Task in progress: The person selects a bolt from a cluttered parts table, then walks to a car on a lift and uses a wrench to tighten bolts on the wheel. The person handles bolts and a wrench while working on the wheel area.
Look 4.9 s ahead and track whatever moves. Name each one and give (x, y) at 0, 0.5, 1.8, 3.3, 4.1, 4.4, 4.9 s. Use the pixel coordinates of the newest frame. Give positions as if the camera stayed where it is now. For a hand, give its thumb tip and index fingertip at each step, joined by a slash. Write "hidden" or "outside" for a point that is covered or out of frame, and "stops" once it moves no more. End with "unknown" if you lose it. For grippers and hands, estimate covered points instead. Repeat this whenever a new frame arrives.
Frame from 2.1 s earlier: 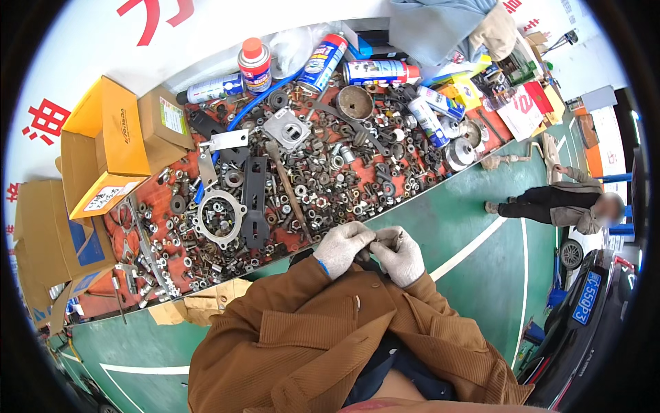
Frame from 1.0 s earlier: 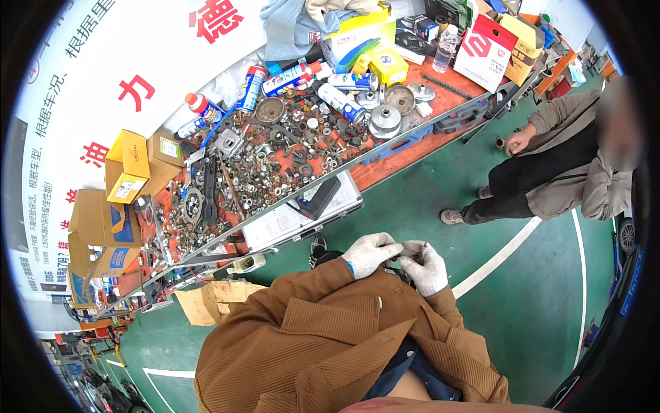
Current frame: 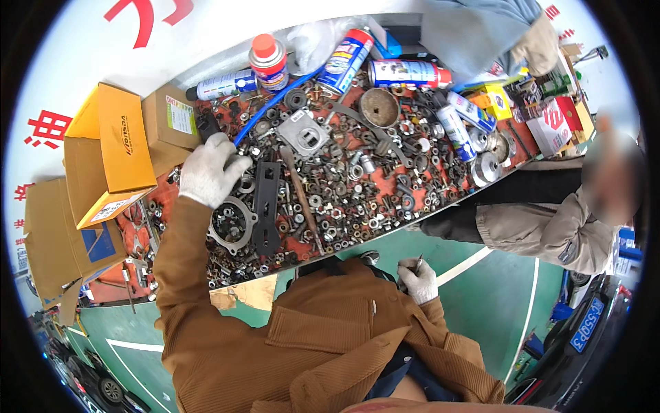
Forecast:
black-handled ratchet wrench: (417, 268) (411, 261) (426, 285) (423, 301) (420, 296) stops
small metal nut: hidden hidden (412, 142) (499, 220) hidden hidden hidden
left hand: (242, 164)/(230, 155) (228, 136)/(229, 130) (404, 153)/(410, 140) (493, 224)/(496, 223) (314, 196)/(322, 167) (276, 198)/(289, 182) (326, 214)/(340, 205)
right hand: (401, 268)/(401, 265) (397, 257)/(399, 254) (416, 283)/(415, 279) (410, 297)/(412, 295) stops

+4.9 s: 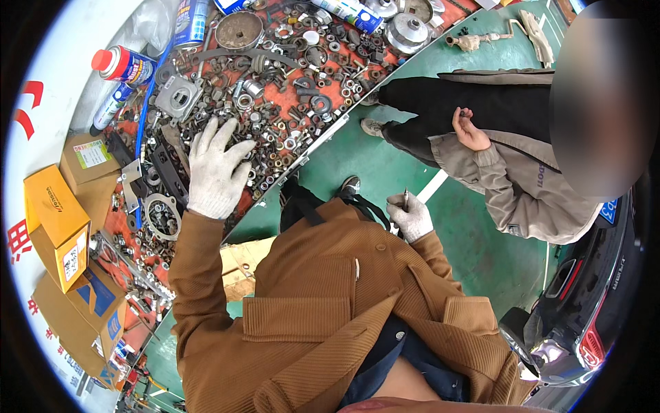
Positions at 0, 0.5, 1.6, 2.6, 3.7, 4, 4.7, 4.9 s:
black-handled ratchet wrench: (403, 206) (431, 209) (402, 209) (404, 204) (396, 200) (402, 201) (395, 205) (393, 200)
long black slotted bracket: (171, 176) (171, 176) (171, 176) (171, 176) (171, 176) (190, 216) (122, 203) (123, 212)
rusty metal bar: (181, 153) (181, 153) (181, 153) (181, 153) (181, 153) (195, 188) hidden hidden
left hand: (240, 163)/(246, 146) (248, 167)/(252, 142) (265, 155)/(267, 127) (202, 153)/(194, 128) (187, 149)/(152, 124) (181, 163)/(151, 139) (124, 223)/(109, 193) (146, 204)/(133, 190)
right hand: (389, 207)/(390, 203) (432, 195)/(430, 177) (396, 190)/(395, 171) (396, 191)/(390, 180) (387, 186)/(382, 174) (396, 186)/(389, 173) (390, 194)/(382, 182) (379, 190)/(371, 175)

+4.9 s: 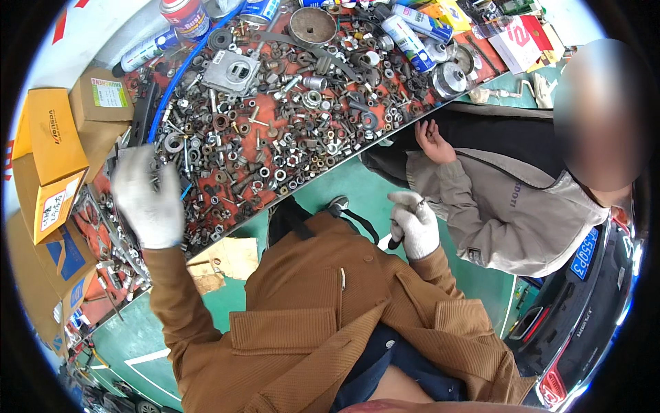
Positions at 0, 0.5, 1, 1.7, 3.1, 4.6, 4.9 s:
black-handled ratchet wrench: (407, 224) (405, 231) (450, 211) (396, 211) (401, 217) (408, 225) (409, 229)
long black slotted bracket: (125, 170) (121, 198) stops
small metal nut: hidden hidden (251, 168) hidden (293, 133) (441, 146) (441, 146)
left hand: (159, 168)/(151, 147) (279, 159)/(278, 152) (242, 179)/(241, 169) (260, 168)/(260, 160) (285, 137)/(286, 126) (416, 153)/(416, 144) (341, 166)/(341, 157)
right hand: (397, 213)/(391, 198) (396, 220)/(391, 206) (453, 190)/(457, 164) (378, 209)/(375, 189) (387, 217)/(384, 200) (401, 223)/(397, 207) (401, 221)/(398, 205)

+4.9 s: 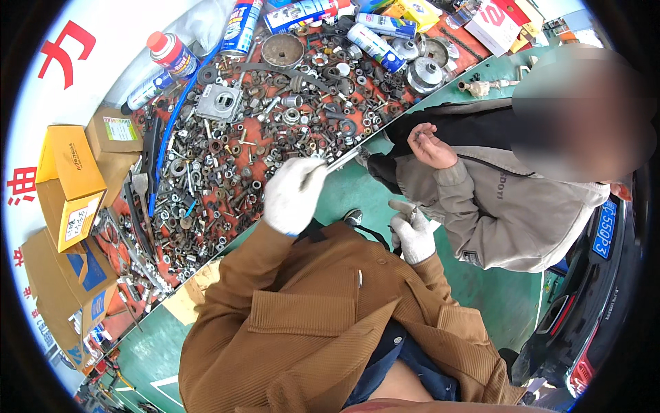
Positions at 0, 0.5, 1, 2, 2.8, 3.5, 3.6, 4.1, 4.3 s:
black-handled ratchet wrench: (404, 227) (384, 201) (412, 179) (349, 162) (291, 193) (275, 165) (276, 166) (295, 166) (294, 171)
small dark bolt: hidden hidden hidden hidden (262, 192) (249, 145) (251, 148) (266, 143) (264, 152)
left hand: (321, 172)/(320, 164) (262, 189)/(260, 177) (247, 188)/(249, 177) (255, 184)/(260, 171) (233, 185)/(242, 179) (226, 143)/(234, 131) (228, 144)/(237, 131) (242, 181)/(247, 145) (239, 182)/(244, 148)
right hand: (394, 220)/(392, 206) (378, 205)/(371, 193) (411, 155)/(409, 139) (338, 155)/(330, 133) (268, 205)/(261, 188) (248, 170)/(249, 133) (250, 166)/(250, 134) (261, 162)/(266, 136) (262, 166)/(265, 139)

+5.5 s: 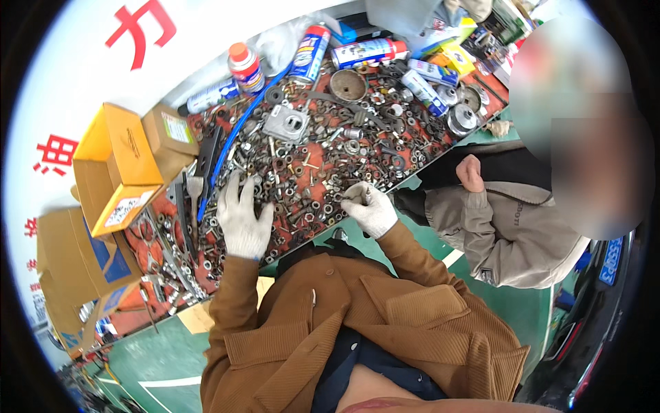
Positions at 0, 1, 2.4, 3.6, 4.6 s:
black-handled ratchet wrench: (366, 197) (374, 202) (362, 213) hidden (389, 247)
small dark bolt: (342, 198) (349, 199) (344, 212) hidden (376, 247)
left hand: (266, 206)/(249, 180) (225, 226)/(219, 211) (273, 216)/(279, 209) (422, 212)/(419, 209) (309, 226)/(311, 225)
right hand: (342, 205)/(346, 200) (347, 206)/(351, 199) (343, 221)/(344, 212) (382, 254)/(383, 241) (376, 252)/(377, 244)

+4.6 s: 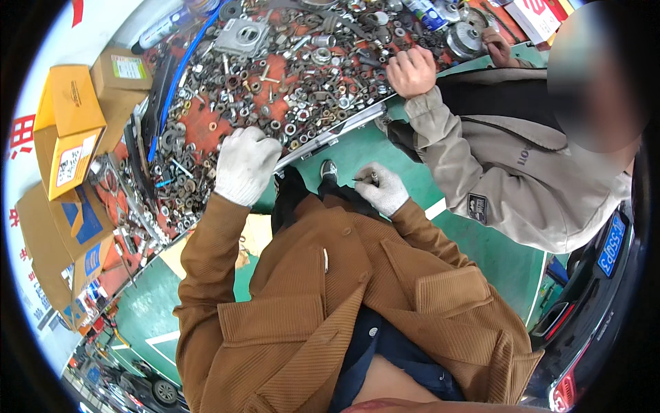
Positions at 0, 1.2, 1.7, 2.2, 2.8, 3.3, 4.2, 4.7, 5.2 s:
black-handled ratchet wrench: (373, 181) (317, 118) (346, 120) (347, 137) (356, 156) (340, 129) (343, 135) stops
small dark bolt: (358, 180) (274, 121) (308, 112) (317, 134) (326, 149) (312, 124) stops
left hand: (272, 151)/(273, 150) (257, 114)/(253, 109) (265, 61)/(261, 53) (277, 53)/(273, 45) (228, 153)/(219, 144) (191, 195)/(171, 184) (190, 213)/(178, 200) (197, 186)/(184, 177) (190, 174)/(185, 170)
right hand: (357, 186)/(358, 177) (277, 137)/(273, 118) (312, 126)/(309, 115) (316, 143)/(316, 132) (329, 159)/(331, 150) (314, 132)/(317, 123) (317, 128)/(320, 120) stops

